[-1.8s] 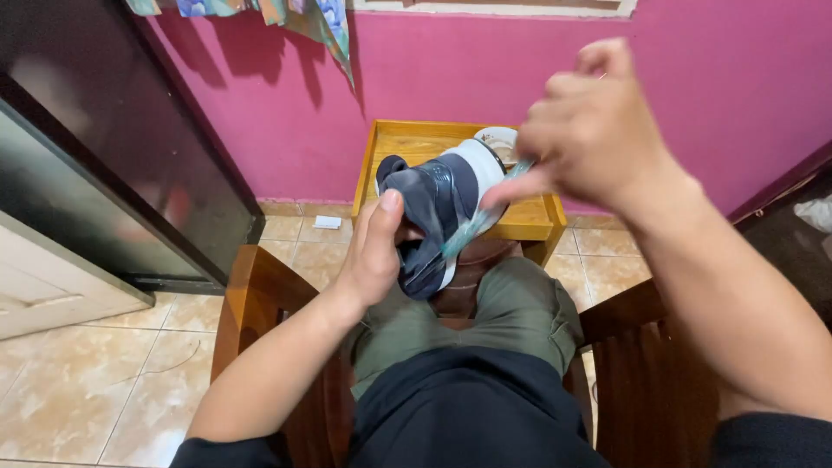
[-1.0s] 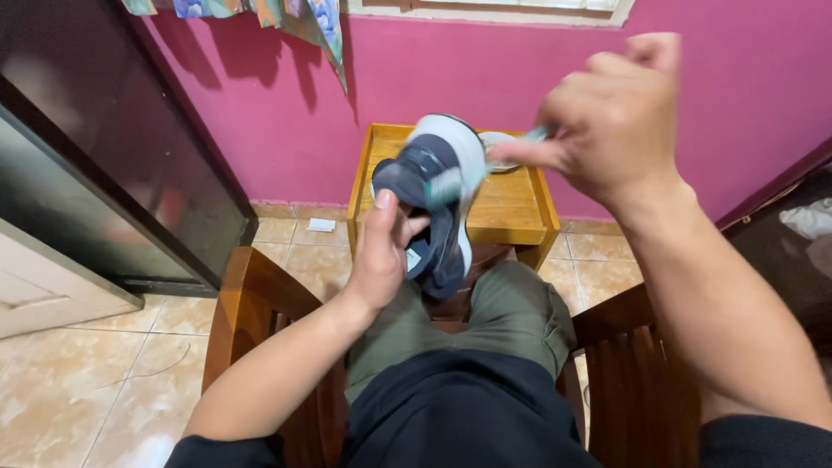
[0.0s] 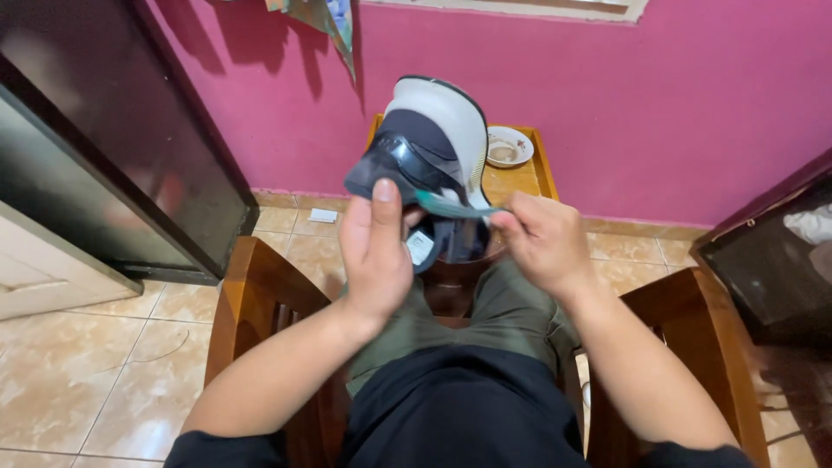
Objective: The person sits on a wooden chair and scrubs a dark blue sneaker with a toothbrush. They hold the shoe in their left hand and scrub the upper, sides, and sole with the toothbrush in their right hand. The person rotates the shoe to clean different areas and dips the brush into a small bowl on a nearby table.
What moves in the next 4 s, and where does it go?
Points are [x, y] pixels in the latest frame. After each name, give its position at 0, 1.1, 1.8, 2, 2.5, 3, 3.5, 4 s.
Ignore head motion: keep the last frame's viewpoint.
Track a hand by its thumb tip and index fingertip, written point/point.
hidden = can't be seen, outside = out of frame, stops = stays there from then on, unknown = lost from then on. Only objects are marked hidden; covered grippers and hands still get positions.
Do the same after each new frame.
dark blue sneaker with white sole: [426, 166] [426, 159] [414, 165] [427, 179] [438, 193] [426, 186] [422, 201] [438, 231]
teal toothbrush: [473, 212] [504, 208] [504, 215] [506, 179] [491, 231] [488, 230] [545, 225] [516, 208]
left hand: [381, 180]/[411, 157] [453, 193]/[433, 195] [455, 210]/[438, 210] [473, 229]/[453, 230] [410, 162]/[411, 172] [394, 164]/[397, 166] [397, 179]/[392, 183] [412, 184]/[405, 201]
right hand: [495, 215]/[511, 228] [519, 225]/[519, 257] [516, 234]/[514, 267] [520, 197]/[510, 237] [503, 242]/[517, 251] [509, 245]/[519, 253] [575, 231]/[545, 234] [547, 211]/[541, 210]

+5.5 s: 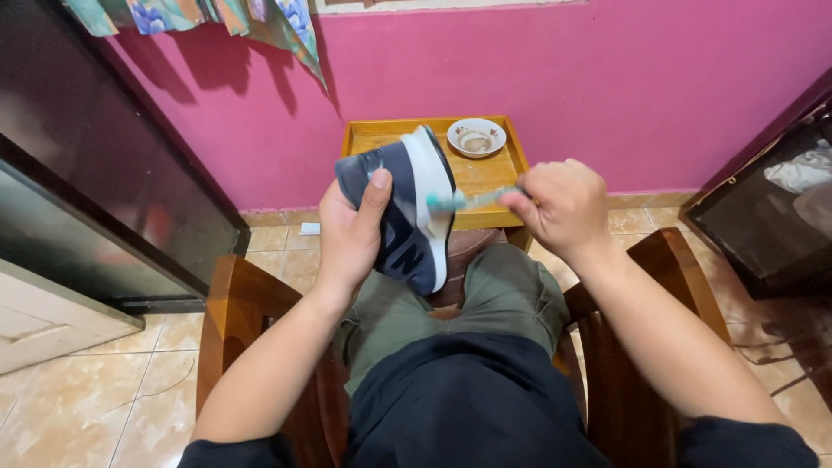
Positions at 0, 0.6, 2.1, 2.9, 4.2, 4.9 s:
dark blue sneaker with white sole: [407, 208] [369, 173] [453, 235] [475, 213] [453, 198] [471, 204]
teal toothbrush: [484, 199] [458, 223] [515, 227] hidden hidden hidden
left hand: [383, 162]/[384, 185] [347, 163]/[340, 157] [421, 208]/[430, 204] [419, 280]/[423, 251] [486, 327]/[477, 295] [507, 321]/[507, 294]
right hand: [503, 203]/[525, 193] [467, 229]/[485, 233] [480, 305]/[503, 261] [480, 244]/[477, 247] [451, 240]/[446, 236] [481, 241]/[470, 239]

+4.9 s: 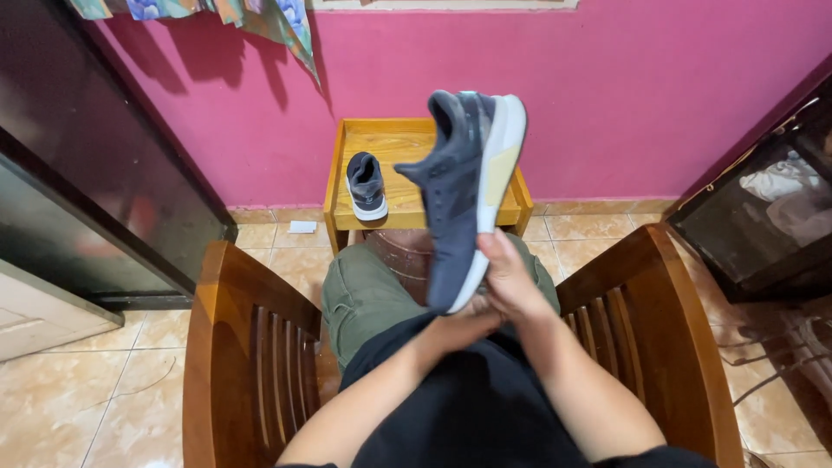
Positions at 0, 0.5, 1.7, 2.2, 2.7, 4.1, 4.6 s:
dark blue sneaker with white sole: [465, 192] [428, 226] [399, 220] [437, 214] [406, 231] [429, 236] [434, 242]
teal toothbrush: hidden [473, 220] [470, 230] [492, 218] [484, 242] [456, 258] [460, 261]
left hand: [497, 310]/[497, 285] [423, 234]/[398, 207] [390, 234]/[380, 218] [429, 207]/[426, 192] [397, 230]/[395, 207] [406, 267]/[399, 221] [413, 274]/[403, 226]
right hand: [475, 227]/[464, 227] [442, 262]/[446, 254] [498, 234]/[483, 230] [526, 226]/[513, 223] [504, 244]/[494, 237] [494, 266]/[471, 256] [498, 270]/[476, 262]

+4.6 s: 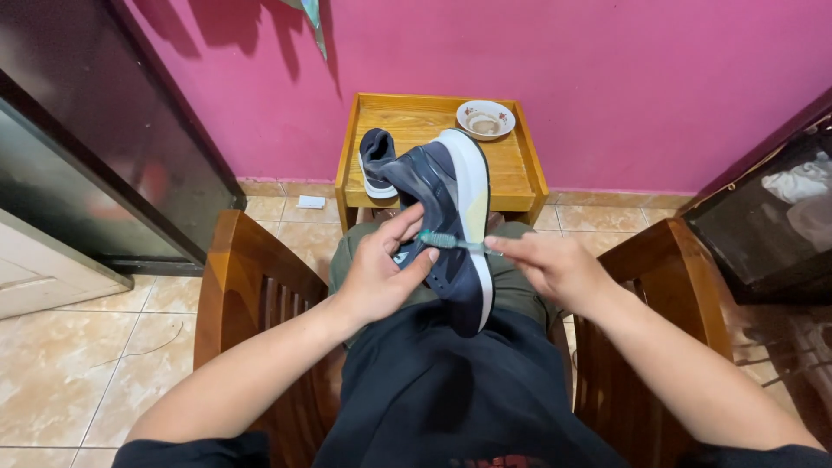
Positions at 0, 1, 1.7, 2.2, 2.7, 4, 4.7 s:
dark blue sneaker with white sole: [451, 225] [449, 224] [444, 229] [444, 240] [444, 241] [446, 237] [437, 230]
teal toothbrush: [476, 246] [476, 242] [495, 238] [503, 241] [505, 234] [515, 221] [525, 228]
left hand: [428, 256]/[420, 206] [430, 256]/[423, 207] [416, 261]/[435, 232] [416, 264]/[439, 235] [415, 264]/[439, 235] [415, 257]/[431, 223] [413, 250]/[422, 213]
right hand: [514, 257]/[492, 247] [514, 251]/[489, 243] [532, 243]/[511, 236] [543, 247]/[524, 239] [543, 240]/[523, 234] [541, 232]/[529, 217] [537, 231]/[520, 219]

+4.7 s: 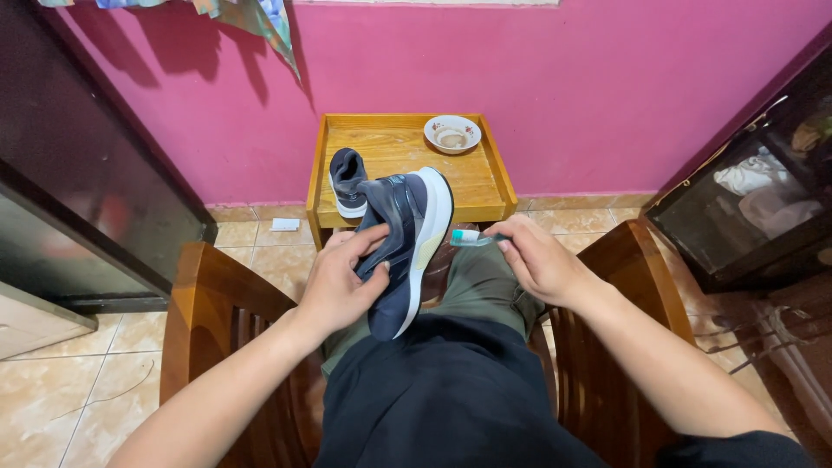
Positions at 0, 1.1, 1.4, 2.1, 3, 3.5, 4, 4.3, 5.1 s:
dark blue sneaker with white sole: [406, 247] [411, 246] [408, 242] [421, 253] [417, 251] [420, 241] [419, 246] [423, 248] [421, 257]
teal toothbrush: [491, 239] [474, 242] [456, 268] [465, 228] [460, 235] [449, 247] [438, 266] [449, 248] [453, 253]
left hand: [383, 269]/[390, 232] [390, 269]/[393, 225] [393, 268]/[393, 223] [405, 281]/[403, 232] [396, 275]/[395, 225] [394, 279]/[383, 214] [399, 277]/[390, 212] [399, 279]/[395, 216] [400, 275]/[398, 211]
right hand: [503, 242]/[486, 231] [488, 245]/[473, 232] [474, 268]/[461, 267] [484, 252]/[478, 240] [480, 257]/[471, 246] [464, 265]/[454, 254] [458, 276]/[448, 267] [474, 263]/[461, 256] [474, 267]/[461, 256]

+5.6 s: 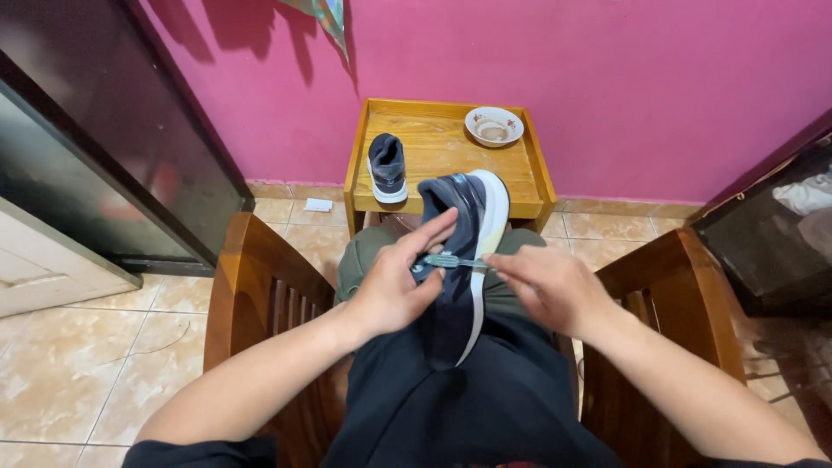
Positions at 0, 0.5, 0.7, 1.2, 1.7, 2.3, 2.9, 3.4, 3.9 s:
dark blue sneaker with white sole: [462, 263] [452, 250] [450, 227] [445, 228] [436, 234] [433, 252] [453, 280] [455, 277] [457, 274]
teal toothbrush: [474, 264] [544, 191] [543, 226] [525, 253] [525, 265] [493, 286] [520, 244] [504, 211] [475, 220]
left hand: [442, 273]/[455, 210] [430, 260]/[439, 197] [426, 250]/[422, 198] [452, 272]/[443, 211] [437, 260]/[433, 226] [449, 271]/[438, 244] [450, 276]/[461, 259] [441, 268]/[455, 249] [437, 261]/[457, 234]
right hand: [503, 274]/[490, 263] [564, 214]/[552, 198] [509, 270]/[525, 249] [488, 307]/[509, 280] [486, 311]/[505, 286] [470, 333]/[483, 305] [540, 232]/[537, 247] [516, 182]/[548, 187] [490, 168]/[503, 177]

